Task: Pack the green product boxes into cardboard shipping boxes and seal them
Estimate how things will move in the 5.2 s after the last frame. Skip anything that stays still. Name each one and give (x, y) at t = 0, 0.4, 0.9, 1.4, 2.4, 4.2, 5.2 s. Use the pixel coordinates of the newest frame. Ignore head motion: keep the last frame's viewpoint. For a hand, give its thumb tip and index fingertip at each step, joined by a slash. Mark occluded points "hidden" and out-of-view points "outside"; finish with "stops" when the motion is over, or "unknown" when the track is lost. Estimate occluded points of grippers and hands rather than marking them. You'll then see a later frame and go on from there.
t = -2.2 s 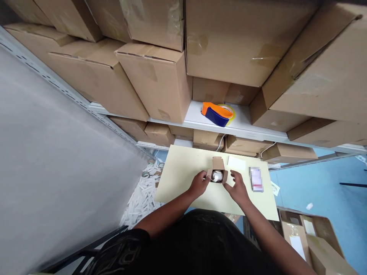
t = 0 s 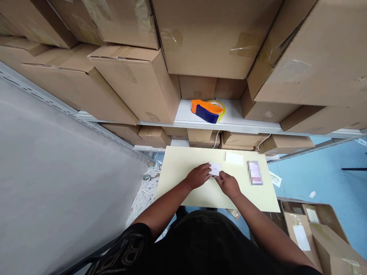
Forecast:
green and white product box: (214, 170) (215, 171) (213, 172) (202, 164) (189, 153) stops
left hand: (211, 176)/(212, 172) (210, 177)/(213, 173) (207, 185)/(208, 170) (196, 175)/(197, 163) (178, 191)/(179, 190) outside unknown
right hand: (216, 176)/(219, 179) (216, 175)/(221, 181) (216, 182)/(217, 174) (200, 175)/(201, 167) (218, 156)/(220, 151) unknown

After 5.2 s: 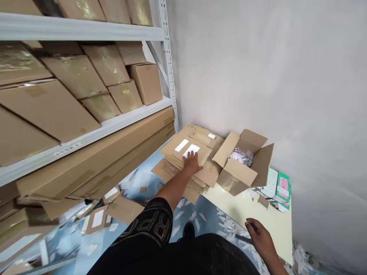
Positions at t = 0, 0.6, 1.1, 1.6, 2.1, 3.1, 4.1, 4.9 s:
small cardboard shipping box with white labels: (187, 150) (186, 148) (202, 112) (317, 214) outside outside outside outside
left hand: (202, 168)/(197, 153) (195, 158)/(196, 155) (185, 141)/(186, 131) (282, 216)/(284, 213) outside outside outside outside
right hand: (246, 223)/(246, 222) (247, 223)/(246, 224) (246, 211)/(244, 209) outside/(359, 249) unknown

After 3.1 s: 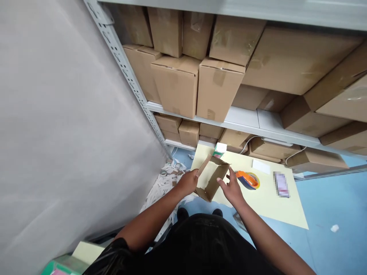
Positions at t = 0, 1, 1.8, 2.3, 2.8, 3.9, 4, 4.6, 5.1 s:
orange and blue tape dispenser: (247, 180) (247, 180) (247, 180) (247, 180) (247, 179) (265, 182) (260, 184) (235, 182) (234, 182)
small cardboard shipping box with white labels: (211, 178) (220, 182) (218, 180) (218, 185) (223, 184) (233, 188) (234, 188) (234, 193) (234, 193)
left hand: (198, 176)/(201, 174) (204, 177)/(206, 176) (207, 171)/(205, 169) (205, 178)/(205, 177) (207, 178)/(211, 177) (229, 187)/(233, 182) (230, 187)/(233, 183) (228, 173)/(229, 179) (227, 174)/(226, 179)
right hand: (220, 178)/(229, 167) (237, 183)/(240, 182) (234, 198)/(237, 198) (230, 187)/(235, 183) (245, 185)/(245, 180) (274, 181)/(272, 185) (269, 180)/(267, 186) (239, 180)/(245, 184) (238, 180)/(243, 184)

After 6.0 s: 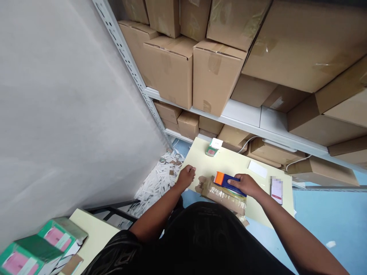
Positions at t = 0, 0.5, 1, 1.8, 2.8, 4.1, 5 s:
orange and blue tape dispenser: (229, 184) (238, 193) (233, 195) (235, 191) (254, 195) (250, 184) (251, 185)
small cardboard shipping box with white labels: (224, 199) (224, 199) (227, 197) (232, 196) (223, 183) (225, 183) (222, 188)
left hand: (197, 169)/(195, 173) (198, 177)/(196, 181) (210, 185)/(208, 183) (220, 200)/(225, 178) (208, 190)/(213, 170) (209, 176)/(206, 165) (208, 179)/(207, 174)
right hand: (227, 181)/(234, 186) (237, 190)/(245, 197) (236, 194)/(242, 199) (235, 188)/(242, 193) (252, 191)/(261, 199) (246, 185)/(250, 185) (242, 182)/(234, 186)

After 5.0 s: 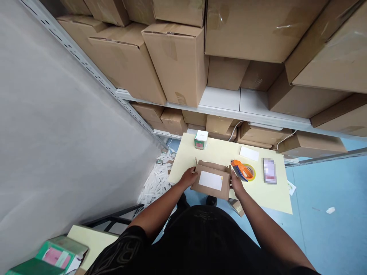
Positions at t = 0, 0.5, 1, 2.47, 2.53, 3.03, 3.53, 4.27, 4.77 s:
small cardboard shipping box with white labels: (211, 180) (215, 171) (217, 180) outside outside outside outside outside outside
right hand: (232, 170)/(227, 175) (236, 173)/(233, 171) (232, 181)/(230, 176) (109, 269)/(126, 251) outside/(121, 263) outside outside outside outside

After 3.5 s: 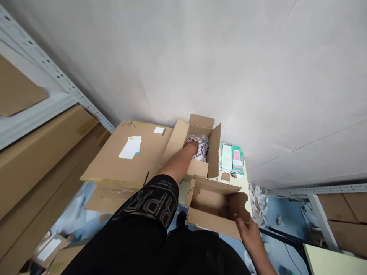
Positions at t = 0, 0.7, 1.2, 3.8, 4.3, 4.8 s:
small cardboard shipping box with white labels: (217, 208) (219, 204) (215, 203) (244, 235) outside outside
clear plastic padding: hidden hidden hidden hidden (322, 262) outside
right hand: (235, 213)/(233, 217) (237, 209)/(233, 214) (234, 206)/(231, 210) (262, 240)/(254, 235) outside outside

